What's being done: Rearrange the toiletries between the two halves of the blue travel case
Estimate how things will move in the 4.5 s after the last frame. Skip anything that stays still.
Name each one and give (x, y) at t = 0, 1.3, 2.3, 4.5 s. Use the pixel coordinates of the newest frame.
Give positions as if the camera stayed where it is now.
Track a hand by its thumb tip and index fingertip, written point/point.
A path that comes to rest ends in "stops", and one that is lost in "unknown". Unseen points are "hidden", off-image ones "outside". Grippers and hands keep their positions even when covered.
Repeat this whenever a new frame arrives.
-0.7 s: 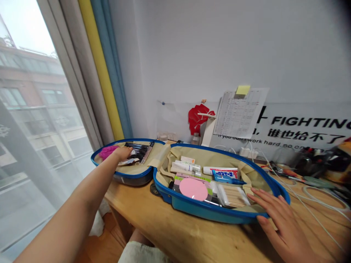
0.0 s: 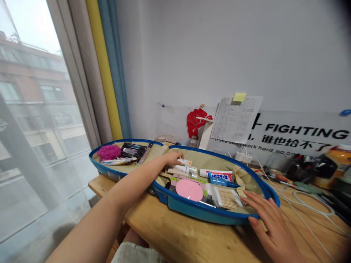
left hand: (181, 164)/(183, 159) (138, 147)/(141, 145) (174, 147)/(176, 141) unknown

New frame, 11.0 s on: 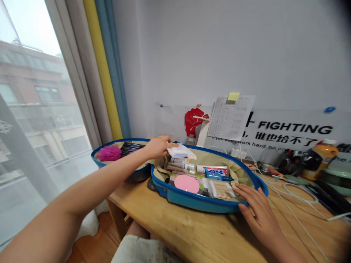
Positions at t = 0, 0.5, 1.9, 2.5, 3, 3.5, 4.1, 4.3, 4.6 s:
pink mesh bath sponge: (109, 153) (109, 153) (113, 153) (182, 135) (232, 172) (226, 169) stops
white tissue packet: (182, 152) (201, 168) stops
left hand: (168, 150)/(177, 145) (190, 164)/(199, 161) (119, 156)/(114, 150) (171, 131)/(171, 133) (225, 169)/(214, 163) (177, 145)/(176, 145) (135, 160)/(136, 153) (136, 160)/(136, 154) (130, 154)/(133, 149)

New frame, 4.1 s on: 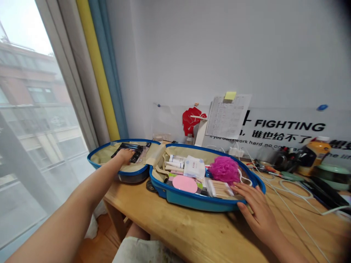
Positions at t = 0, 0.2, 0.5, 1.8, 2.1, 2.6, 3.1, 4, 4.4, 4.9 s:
black toothbrush multipack: (132, 152) (132, 153) (134, 150) (178, 172) (172, 172) (172, 172) (172, 172) (172, 172) (176, 165) (169, 163)
left hand: (134, 161)/(135, 154) (135, 161)/(135, 155) (128, 156)/(131, 150) (165, 167)/(177, 168) (158, 162)/(166, 155) (113, 175)/(117, 169) (115, 175)/(118, 175) (117, 186)/(123, 180) (111, 186)/(117, 179) (113, 185)/(119, 179)
right hand: (238, 203)/(231, 188) (238, 202)/(231, 188) (237, 202)/(230, 188) (237, 202)/(230, 188) (237, 202)/(230, 188) (217, 205)/(210, 188) (206, 196)/(201, 187) (222, 176)/(220, 168) (191, 166)/(201, 159) (182, 172)/(189, 161)

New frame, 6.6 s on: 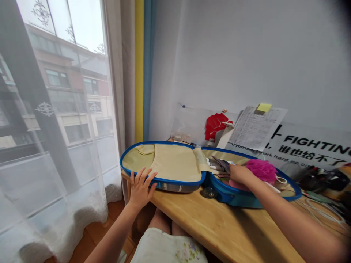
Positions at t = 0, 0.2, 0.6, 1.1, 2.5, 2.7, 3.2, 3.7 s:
black toothbrush multipack: (223, 167) (228, 164) (191, 144) (162, 155) stops
white tissue packet: (238, 170) (238, 170) (238, 170) (238, 170) (231, 166) (230, 166) (167, 160) (145, 170)
right hand: (228, 174)/(228, 170) (236, 169)/(233, 167) (198, 151)/(188, 144) (162, 164)/(159, 156) unknown

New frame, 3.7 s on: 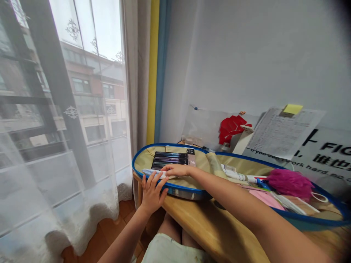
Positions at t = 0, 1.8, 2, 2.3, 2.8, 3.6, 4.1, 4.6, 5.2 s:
pink mesh bath sponge: (290, 184) hidden (284, 177) (225, 145) (151, 156) stops
toothpaste tube: (259, 180) (259, 180) (259, 180) (259, 180) (259, 180) (258, 179) (258, 178) (257, 177) (231, 146)

